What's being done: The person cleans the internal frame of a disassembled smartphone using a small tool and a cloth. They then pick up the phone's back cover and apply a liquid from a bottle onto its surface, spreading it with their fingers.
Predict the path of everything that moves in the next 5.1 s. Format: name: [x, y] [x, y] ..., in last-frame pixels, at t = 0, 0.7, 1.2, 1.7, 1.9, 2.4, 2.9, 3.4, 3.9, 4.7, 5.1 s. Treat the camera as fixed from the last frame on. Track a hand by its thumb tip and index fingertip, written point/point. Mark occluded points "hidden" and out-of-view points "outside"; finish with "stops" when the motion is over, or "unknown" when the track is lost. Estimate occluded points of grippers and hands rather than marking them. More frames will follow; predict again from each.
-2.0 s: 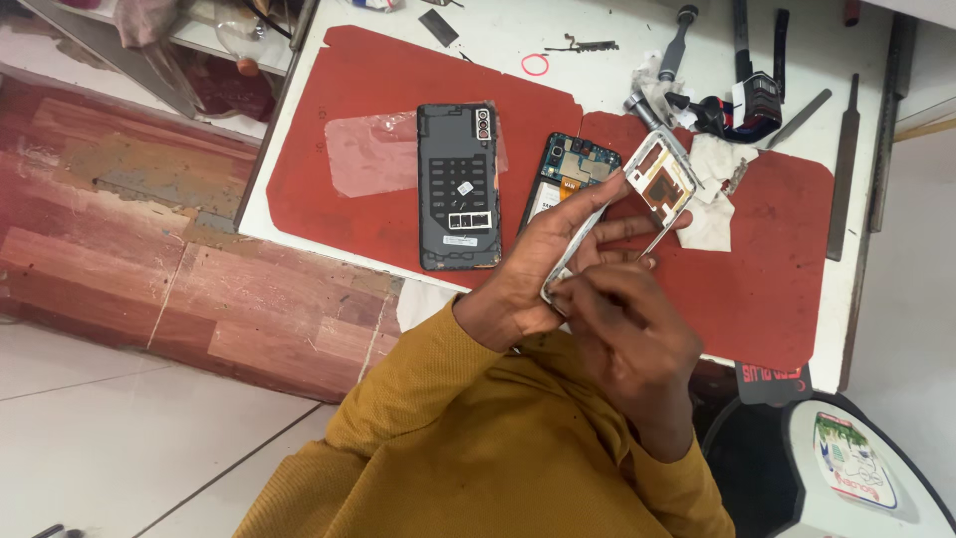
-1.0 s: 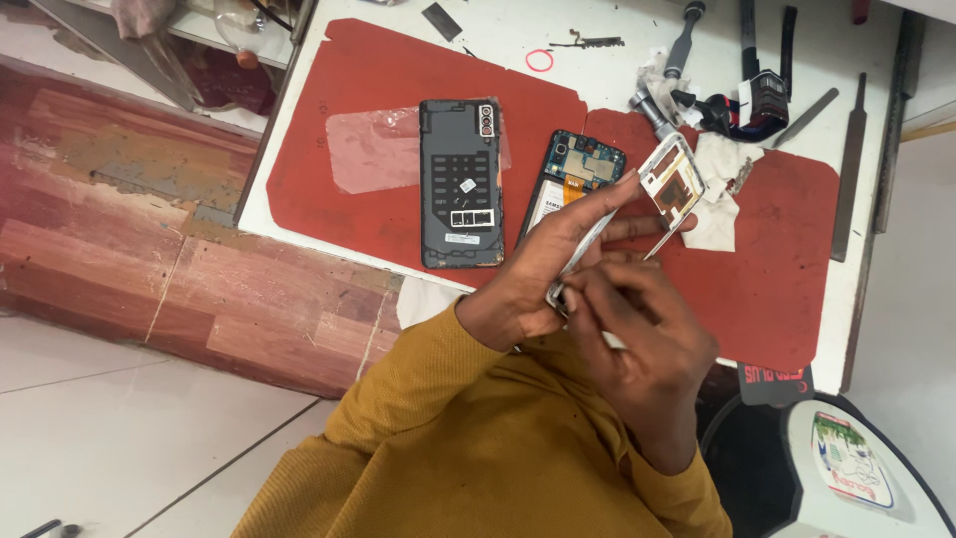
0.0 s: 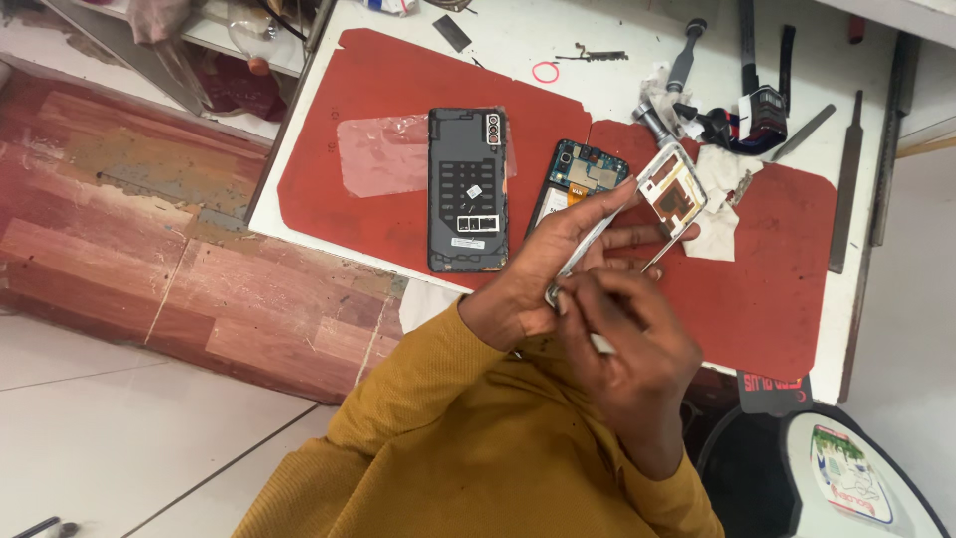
white smartphone internal frame: [626, 236] [628, 234] [627, 237] [625, 236] [627, 241] [648, 274] [706, 230] [659, 264] [623, 271] [610, 277] [593, 262]
small black scraping tool: hidden hidden hidden hidden hidden [896, 313] [806, 277] [803, 252] [636, 206] [609, 221] [605, 221]
left hand: [630, 178]/[675, 206] [622, 185]/[667, 203] [622, 178]/[675, 208] [615, 180]/[667, 203] [611, 187]/[661, 201] [628, 197]/[707, 238] [658, 290]/[633, 140] [659, 262]/[650, 173] [578, 206]/[654, 189] [531, 192]/[647, 200] [546, 211]/[639, 198]
right hand: [564, 292]/[571, 277] [597, 287]/[605, 265] [603, 290]/[613, 267] [577, 308]/[578, 290] [714, 285]/[713, 247] [877, 309]/[882, 292] [788, 258]/[766, 271] [793, 252]/[801, 220] [644, 218]/[666, 200] [609, 236]/[632, 219] [587, 234]/[598, 222]

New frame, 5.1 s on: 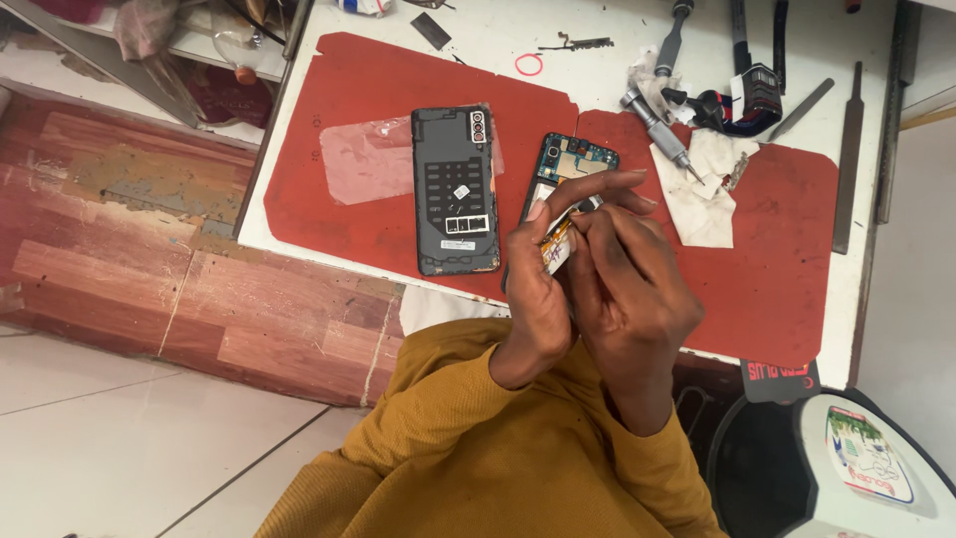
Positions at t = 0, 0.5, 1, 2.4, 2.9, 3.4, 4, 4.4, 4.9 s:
right hand: [578, 229]/[588, 217] [592, 233]/[600, 218] [572, 235]/[583, 220] [589, 234]/[604, 216] [580, 240]/[592, 222] [577, 239]/[589, 223] [584, 230]/[599, 209] [586, 241]/[598, 221] [572, 248]/[582, 229]

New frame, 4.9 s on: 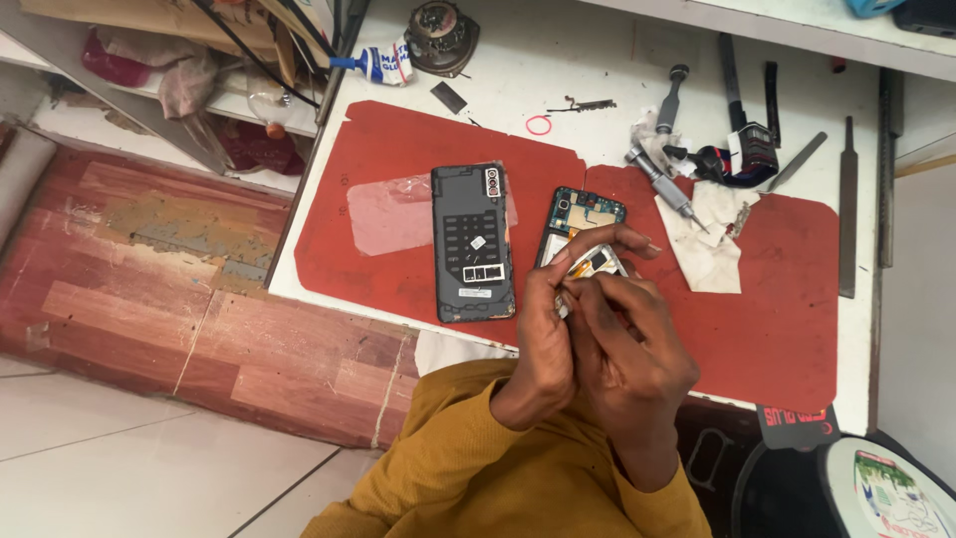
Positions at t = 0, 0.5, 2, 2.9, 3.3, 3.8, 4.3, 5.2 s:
white smartphone internal frame: [595, 290] [590, 298] [601, 320] [591, 318] stops
left hand: [557, 260]/[633, 248] [557, 259]/[630, 247] [551, 260]/[633, 239] [553, 273]/[638, 246] [553, 276]/[633, 242] [554, 278]/[637, 235] [562, 282]/[644, 242] [561, 281]/[640, 239]
right hand: [577, 298]/[585, 281] [579, 292]/[589, 279] [612, 284]/[627, 261] [599, 277]/[615, 261] [608, 273]/[626, 255] [613, 276]/[635, 252] [614, 277]/[630, 258] [610, 278]/[627, 258]

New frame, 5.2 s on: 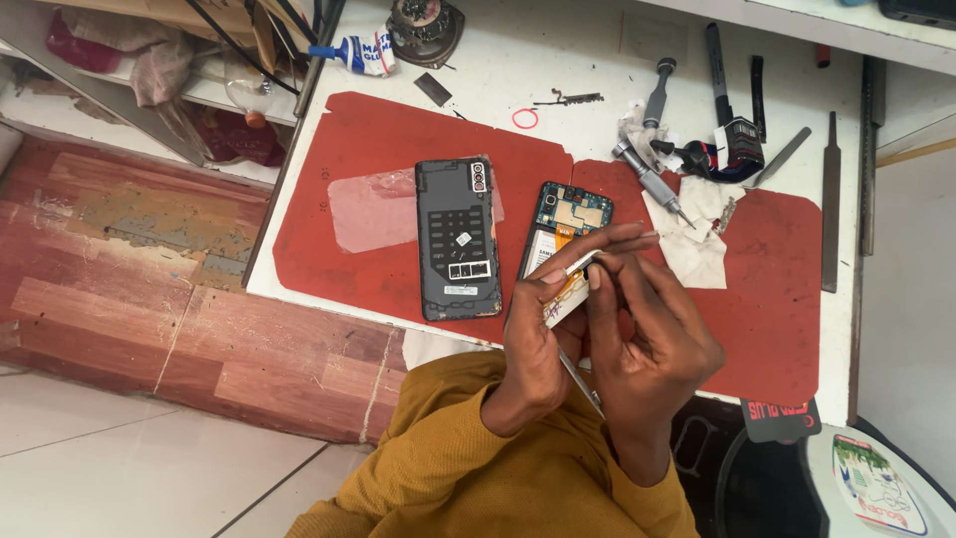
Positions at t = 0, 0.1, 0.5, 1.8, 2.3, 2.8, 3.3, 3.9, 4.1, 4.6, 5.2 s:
white smartphone internal frame: [583, 312] [582, 314] [588, 321] [602, 340] [605, 327] [611, 324] [611, 329] [617, 338] [620, 334] [622, 336] [615, 339]
left hand: [550, 273]/[631, 228] [550, 271]/[632, 228] [551, 274]/[627, 222] [528, 270]/[610, 229] [530, 297]/[614, 247] [556, 312]/[641, 275] [572, 326]/[647, 283] [580, 347]/[643, 278] [579, 350]/[648, 283] [587, 359]/[645, 300] [576, 360]/[618, 301]
right hand: [600, 269]/[618, 248] [604, 266]/[622, 242] [616, 268]/[633, 253] [731, 302]/[702, 319] [657, 306]/[666, 281] [649, 309]/[668, 290] [648, 319]/[663, 307] [653, 331]/[662, 331] [656, 319]/[666, 320] [656, 330]/[665, 337] [640, 347]/[653, 344]

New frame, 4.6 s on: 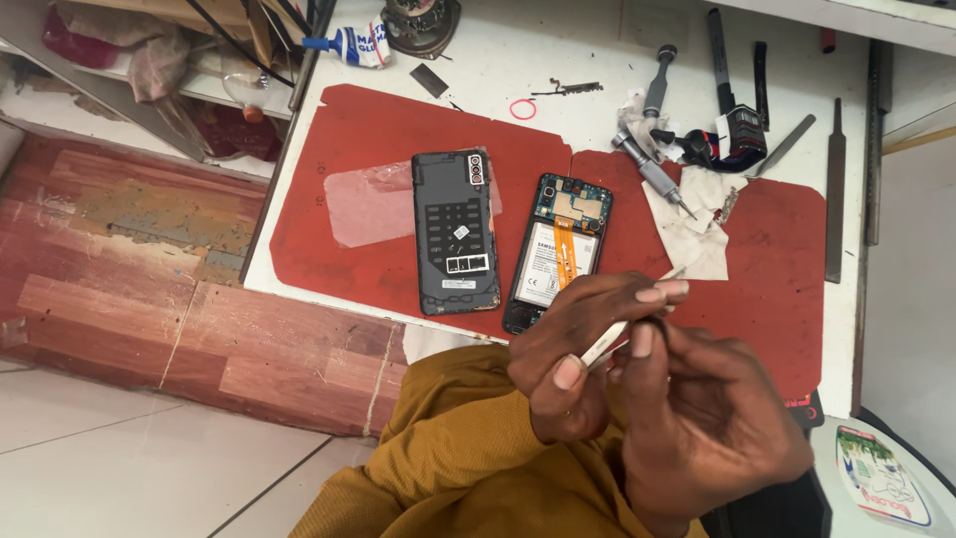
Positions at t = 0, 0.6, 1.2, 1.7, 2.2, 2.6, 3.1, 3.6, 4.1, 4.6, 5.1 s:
white smartphone internal frame: [615, 336] [609, 339] [601, 327] [602, 315] [580, 313] [570, 308] [575, 300] [567, 296] [576, 300] [570, 293] [580, 299]
small black scraping tool: hidden hidden hidden [590, 307] [576, 287] hidden hidden hidden hidden hidden hidden
left hand: [580, 360]/[639, 300] [570, 360]/[613, 300] [556, 347]/[626, 284] [541, 320]/[602, 260] [521, 291]/[597, 244] [495, 269]/[616, 277] [523, 245]/[621, 263] [523, 247]/[611, 250] [523, 236]/[619, 236] [535, 238]/[618, 254] [533, 235]/[625, 249]
right hand: [653, 329]/[662, 336] [636, 346]/[649, 344] [644, 306]/[657, 306] [610, 322]/[622, 313] [586, 300]/[604, 277] [571, 302]/[586, 282] [580, 295]/[586, 277] [570, 282]/[584, 264] [586, 278]/[594, 257] [573, 288]/[579, 270] [587, 284]/[603, 259]

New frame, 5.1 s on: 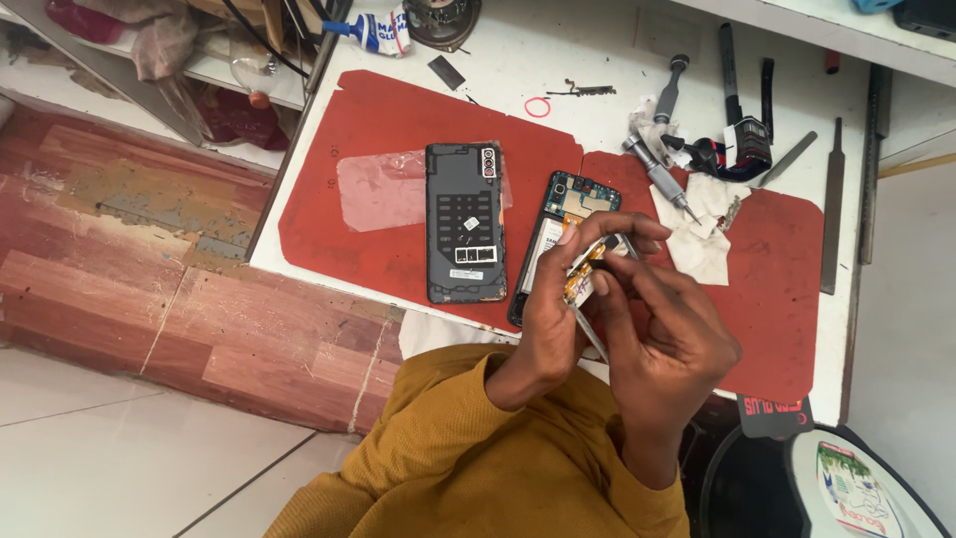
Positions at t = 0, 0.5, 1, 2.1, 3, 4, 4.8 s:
white smartphone internal frame: [600, 290] [594, 285] [602, 293] [588, 286] [586, 288] [589, 290] [587, 275]
left hand: [559, 224]/[648, 243] [564, 231]/[639, 247] [566, 227]/[639, 253] [564, 226]/[630, 251] [566, 221]/[626, 252] [559, 225]/[628, 247] [562, 227]/[633, 246]
right hand: [607, 276]/[625, 253] [585, 280]/[597, 264] [604, 281]/[610, 264] [586, 277]/[599, 261] [589, 273]/[600, 257] [592, 286]/[601, 260] [581, 275]/[597, 257]

